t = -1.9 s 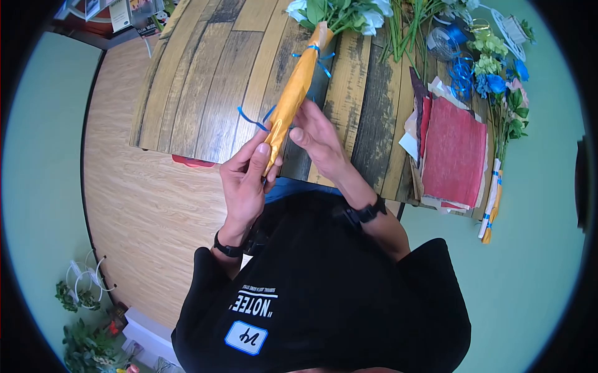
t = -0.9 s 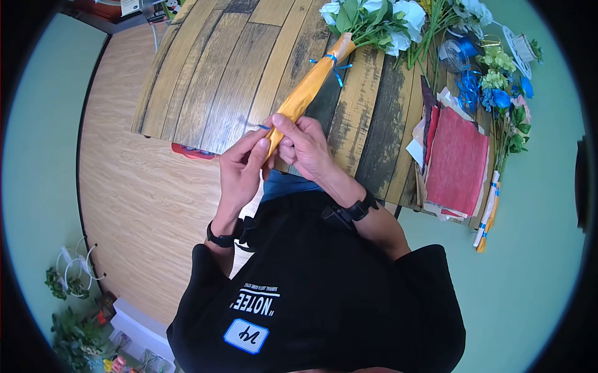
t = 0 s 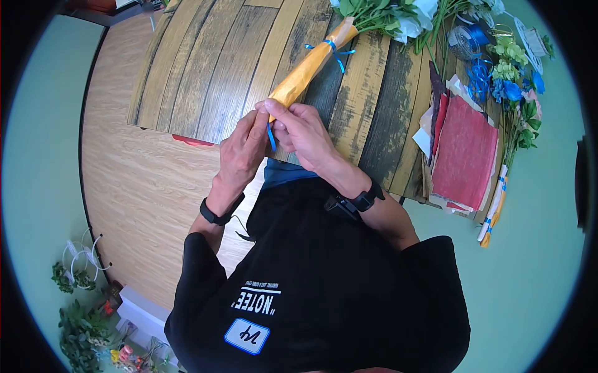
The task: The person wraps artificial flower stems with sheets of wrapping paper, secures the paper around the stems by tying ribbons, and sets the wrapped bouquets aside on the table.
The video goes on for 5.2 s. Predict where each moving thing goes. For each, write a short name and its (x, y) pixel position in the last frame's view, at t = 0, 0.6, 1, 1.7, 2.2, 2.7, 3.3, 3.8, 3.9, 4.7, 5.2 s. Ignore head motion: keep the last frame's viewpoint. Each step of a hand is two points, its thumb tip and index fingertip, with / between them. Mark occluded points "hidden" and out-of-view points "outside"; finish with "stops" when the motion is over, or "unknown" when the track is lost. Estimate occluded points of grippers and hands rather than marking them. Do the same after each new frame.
white flower bouquet in orange paper: (318, 58) (315, 63) (315, 68) (299, 77) (300, 83) (310, 65) (294, 55) (316, 68) (321, 72) (333, 81) (332, 88)
blue ribbon strip: (270, 131) (269, 133) (264, 121) (256, 99) (261, 109) (254, 104) (241, 118) (268, 141) (271, 146) (277, 149) (274, 132)
left hand: (263, 129)/(267, 105) (268, 132)/(266, 108) (278, 135)/(270, 113) (270, 128)/(256, 112) (270, 133)/(264, 116) (268, 136)/(263, 116) (243, 127)/(237, 109) (260, 135)/(262, 116) (263, 140)/(266, 121) (270, 157)/(282, 142) (282, 154)/(288, 142)
right hand: (271, 102)/(271, 126) (272, 133)/(273, 144) (265, 132)/(263, 143) (239, 36)/(242, 47) (235, 57)/(245, 61) (291, 126)/(285, 105) (257, 126)/(249, 125) (275, 146)/(271, 154) (276, 145)/(275, 157) (256, 120)/(259, 139) (238, 18)/(240, 37)

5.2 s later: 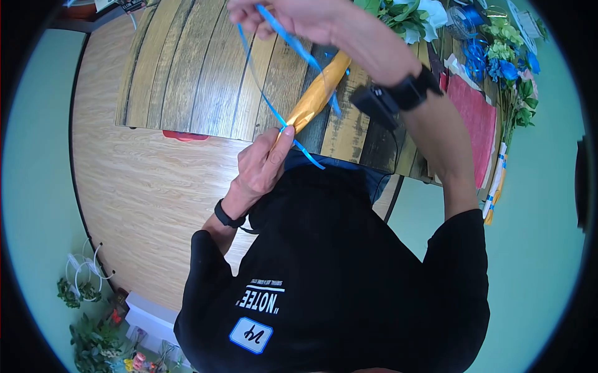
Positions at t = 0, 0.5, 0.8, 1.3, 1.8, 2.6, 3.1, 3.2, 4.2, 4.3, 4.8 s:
white flower bouquet in orange paper: (336, 68) (335, 57) (343, 48) (355, 41) (343, 38) (353, 47) (359, 54) (360, 53) (357, 60) (357, 59) (363, 53)
blue ribbon strip: (278, 117) (277, 110) (285, 106) (298, 99) (295, 111) (322, 117) (337, 148) (350, 152) (316, 97) (315, 97) (317, 112)
left hand: (286, 141)/(294, 126) (287, 135)/(290, 117) (293, 132)/(296, 111) (310, 127)/(314, 104) (293, 121)/(296, 98) (295, 122)/(309, 105) (299, 138)/(318, 120) (303, 139)/(320, 122) (312, 135)/(321, 118) (313, 135)/(320, 118) (324, 135)/(332, 114)
right hand: outside/(234, 18) (348, 83)/(338, 97) (328, 110)/(316, 92) (290, 113)/(274, 80) (308, 123)/(298, 116) (354, 131)/(346, 146) (322, 92)/(314, 117) (300, 100)/(300, 125) (387, 26)/(373, 24) (400, 48)/(388, 37) (331, 119)/(318, 95)

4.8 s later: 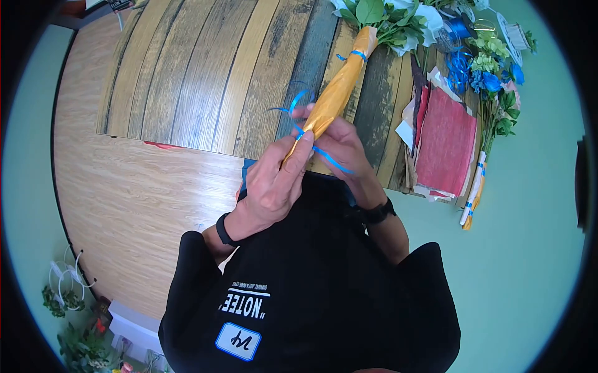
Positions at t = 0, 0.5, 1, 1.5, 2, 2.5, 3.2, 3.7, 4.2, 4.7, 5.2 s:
white flower bouquet in orange paper: (349, 72) (345, 69) (343, 69) (337, 69) (330, 66) (327, 61) (327, 59) (337, 75) (342, 65) (342, 87) (348, 80)
blue ribbon strip: (299, 130) (287, 128) (285, 129) (283, 129) (276, 130) (274, 128) (281, 133) (287, 143) (279, 137) (284, 138) (297, 139)
left hand: (306, 154)/(315, 134) (301, 150)/(306, 125) (289, 157)/(297, 133) (287, 155)/(293, 130) (280, 155)/(284, 130) (274, 150)/(277, 125) (261, 135)/(271, 113) (272, 157)/(289, 136) (270, 157)/(288, 133) (285, 159)/(301, 145) (294, 161)/(309, 142)
right hand: (313, 136)/(301, 111) (296, 132)/(274, 130) (301, 129)/(284, 101) (294, 122)/(276, 121) (289, 130)/(267, 128) (276, 131)/(269, 127) (302, 160)/(301, 150) (306, 136)/(301, 148) (259, 117)/(270, 136) outside/(263, 12) (329, 141)/(319, 133)

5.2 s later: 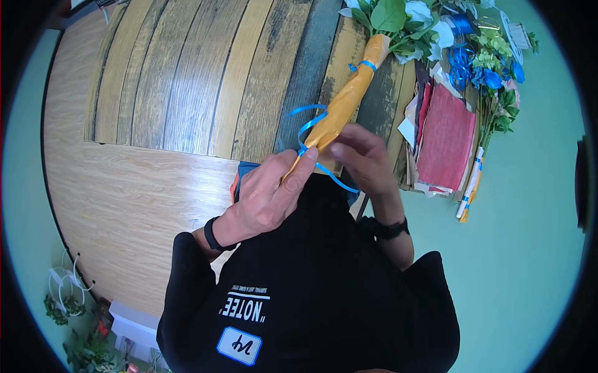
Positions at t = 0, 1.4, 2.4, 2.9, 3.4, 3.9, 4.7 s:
white flower bouquet in orange paper: (359, 83) (344, 67) (373, 78) (346, 108) (357, 87) (362, 87) (370, 85)
blue ribbon strip: (303, 145) (294, 144) (307, 155) (299, 142) (304, 148) (302, 152) (310, 165)
left hand: (299, 168)/(318, 151) (274, 151)/(288, 131) (292, 175)/(317, 155) (295, 170)/(314, 151) (296, 169)/(316, 149) (299, 175)/(320, 153) (304, 178)/(326, 157)
right hand: (335, 145)/(324, 136) (323, 168)/(314, 161) (309, 140)/(312, 133) (245, 91)/(249, 88) (378, 152)/(367, 152) (311, 132)/(305, 130) (336, 145)/(315, 163)

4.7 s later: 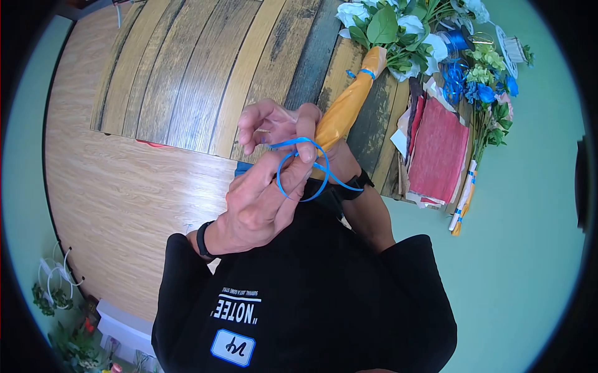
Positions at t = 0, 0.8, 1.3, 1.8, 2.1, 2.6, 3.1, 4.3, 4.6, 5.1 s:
white flower bouquet in orange paper: (359, 90) (356, 83) (355, 81) (354, 82) (347, 77) (361, 94) (357, 102) (375, 95) (384, 87) (375, 81)
blue ribbon strip: (303, 159) (290, 139) (293, 138) (292, 139) (288, 135) (310, 152) (333, 151) (306, 150) (312, 143) (304, 139)
left hand: (298, 173)/(317, 151) (292, 167)/(305, 145) (290, 165)/(305, 140) (288, 162)/(305, 140) (278, 156)/(295, 130) (290, 171)/(315, 152) (285, 180)/(309, 162) (308, 170)/(327, 149) (313, 165)/(331, 141) (306, 159)/(321, 133)
right hand: (327, 141)/(308, 155) (322, 138)/(296, 153) (309, 139)/(288, 140) (282, 141)/(267, 141) (293, 155)/(282, 148) (343, 179)/(341, 173) (301, 155)/(309, 163) (320, 144)/(307, 137) (316, 145)/(298, 130) (309, 142)/(289, 138)

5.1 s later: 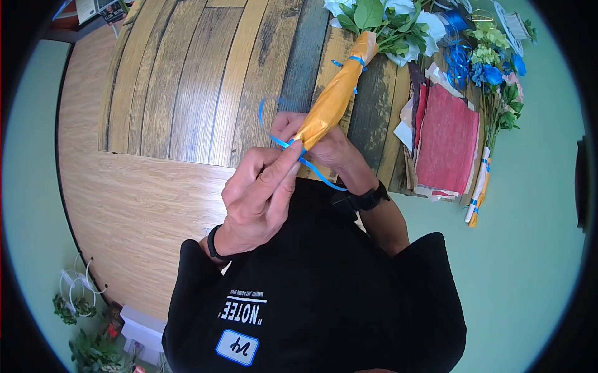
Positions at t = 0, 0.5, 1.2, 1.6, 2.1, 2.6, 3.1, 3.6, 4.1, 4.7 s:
white flower bouquet in orange paper: (347, 78) (356, 80) (343, 72) (323, 60) (333, 76) (350, 86) (354, 91) stops
blue ribbon strip: (289, 146) (295, 147) (289, 143) (283, 130) (312, 142) (332, 145) (336, 148) (331, 148) (340, 147) (332, 150)
left hand: (292, 166)/(300, 141) (299, 169)/(308, 145) (283, 156)/(288, 131) (266, 126)/(268, 109) (297, 141)/(297, 127) (322, 150)/(325, 140) (325, 149)/(327, 145) (319, 155)/(318, 155) (340, 157)/(340, 147) (316, 151)/(329, 141)
right hand: (297, 147)/(277, 145) (301, 147)/(279, 131) (285, 144)/(270, 139) (310, 157)/(304, 153) (331, 153)/(321, 150) (350, 146)/(338, 148) (365, 146)/(348, 140) (336, 160)/(337, 145) (334, 159)/(334, 150) (334, 158)/(332, 150)

